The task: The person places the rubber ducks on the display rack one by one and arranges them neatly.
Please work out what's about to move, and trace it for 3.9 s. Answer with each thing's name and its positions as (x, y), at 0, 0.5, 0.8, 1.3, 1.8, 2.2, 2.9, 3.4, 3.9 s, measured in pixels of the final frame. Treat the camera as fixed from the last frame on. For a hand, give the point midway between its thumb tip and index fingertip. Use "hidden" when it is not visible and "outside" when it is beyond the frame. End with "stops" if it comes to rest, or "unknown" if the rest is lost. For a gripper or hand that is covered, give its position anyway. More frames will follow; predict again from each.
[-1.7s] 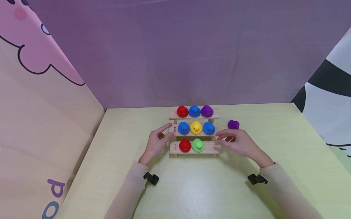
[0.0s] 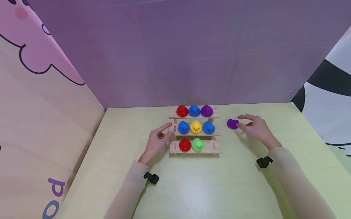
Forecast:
purple rubber duck: (233, 124) (232, 124) (233, 124) (235, 127) (231, 132) (227, 136) (219, 142) (211, 144) (210, 145)
right hand: (241, 121) (239, 123) (239, 122) (239, 124) (236, 129) (233, 135) (224, 140) (217, 143) (215, 144)

